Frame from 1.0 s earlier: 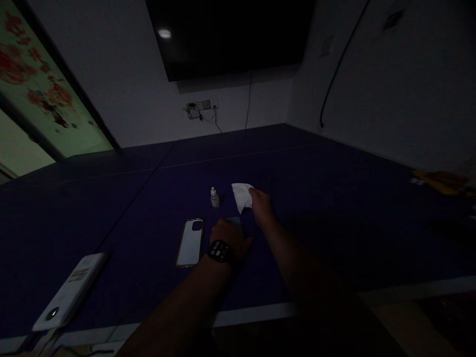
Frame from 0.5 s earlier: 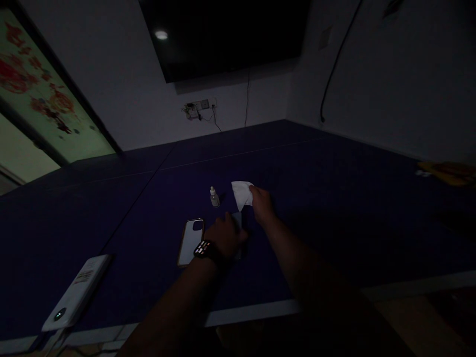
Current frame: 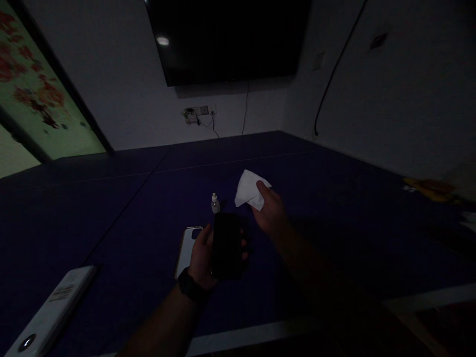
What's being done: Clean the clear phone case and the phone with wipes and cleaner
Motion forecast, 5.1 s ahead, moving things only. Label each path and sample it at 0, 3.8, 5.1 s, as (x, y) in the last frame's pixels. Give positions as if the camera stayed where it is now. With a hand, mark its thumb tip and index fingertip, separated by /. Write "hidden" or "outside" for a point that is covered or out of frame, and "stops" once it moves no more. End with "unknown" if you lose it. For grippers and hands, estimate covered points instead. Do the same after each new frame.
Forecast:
white wipe: (251, 189) (223, 230) (231, 228)
right hand: (249, 191)/(252, 185) (231, 246)/(214, 237) (238, 238)/(222, 231)

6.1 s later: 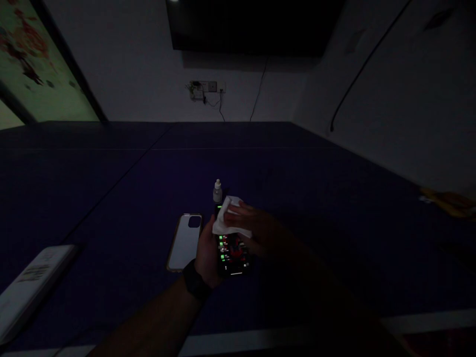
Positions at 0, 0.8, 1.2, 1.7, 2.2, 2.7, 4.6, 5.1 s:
white wipe: (229, 217) (235, 219) (239, 218) (240, 206) (232, 215) (245, 211) (232, 223) (232, 211)
left hand: (218, 212)/(238, 213) (218, 213)/(240, 215) (217, 214)/(242, 218) (218, 214)/(245, 224) stops
right hand: (242, 231)/(224, 219) (246, 230)/(226, 221) (245, 227)/(228, 218) (248, 224)/(231, 211) (248, 228)/(228, 218) (250, 226)/(233, 215) (242, 235)/(222, 229) (244, 229)/(225, 214)

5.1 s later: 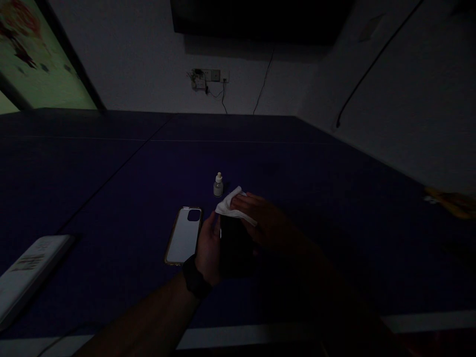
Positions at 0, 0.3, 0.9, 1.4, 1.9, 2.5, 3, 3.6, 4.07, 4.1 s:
white wipe: (233, 205) (235, 207) (233, 213) (225, 218) (225, 235) (227, 220) (226, 236) (228, 224) (220, 226) (219, 230)
right hand: (244, 224)/(225, 208) (243, 224)/(224, 210) (242, 226)/(225, 211) (237, 237)/(217, 225) (239, 252)/(214, 245) (240, 240)/(217, 228) (241, 254)/(216, 248) (241, 243)/(217, 231) (229, 287)/(212, 230) (229, 290)/(212, 230)

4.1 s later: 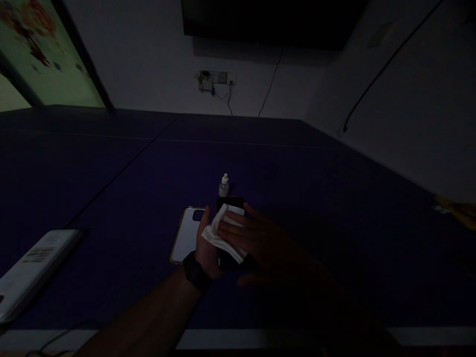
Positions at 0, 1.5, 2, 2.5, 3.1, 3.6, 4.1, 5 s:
white wipe: (225, 231) (240, 225) (233, 225) (230, 232) (232, 225) (225, 235) (219, 247) (226, 255)
left hand: (211, 206)/(236, 214) (211, 203)/(240, 199) (211, 202)/(240, 201) (211, 203)/(237, 201) (211, 203)/(239, 201) (210, 202)/(237, 201) (206, 204)/(237, 202) (206, 202)/(238, 205)
right hand: (233, 291)/(217, 231) (248, 239)/(235, 222) (241, 252)/(228, 227) (240, 255)/(224, 232) (238, 252)/(227, 225) (239, 251)/(222, 240) (238, 260)/(222, 258) (241, 265)/(223, 266)

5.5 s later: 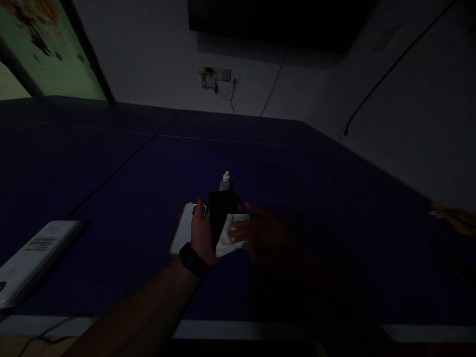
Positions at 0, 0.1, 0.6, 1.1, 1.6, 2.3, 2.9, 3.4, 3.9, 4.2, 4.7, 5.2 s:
white wipe: (231, 234) (237, 228) (230, 230) (232, 240) (243, 233) (244, 235) (232, 237) (241, 240) (236, 232) (241, 232) (232, 236) (239, 234)
right hand: (244, 243)/(229, 244) (250, 237)/(236, 235) (243, 246)/(229, 246) (245, 249)/(231, 250) (249, 240)/(236, 243) (250, 243)/(236, 244) (247, 245)/(232, 244) (250, 245)/(236, 247) (251, 241)/(234, 239) (252, 238)/(235, 236) (246, 246)/(232, 240) (244, 252)/(234, 250)

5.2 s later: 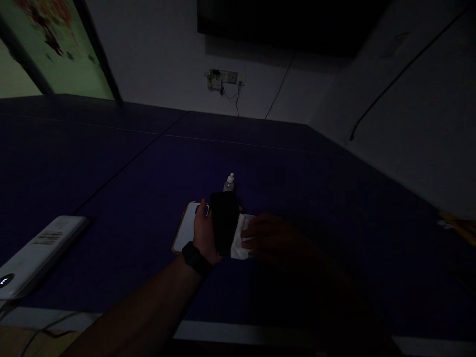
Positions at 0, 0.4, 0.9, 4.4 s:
white wipe: (242, 236) (245, 238) (232, 237) (238, 226)
right hand: (247, 254)/(237, 252) (248, 246)/(239, 247) (240, 254)/(228, 254) (244, 225)/(232, 216)

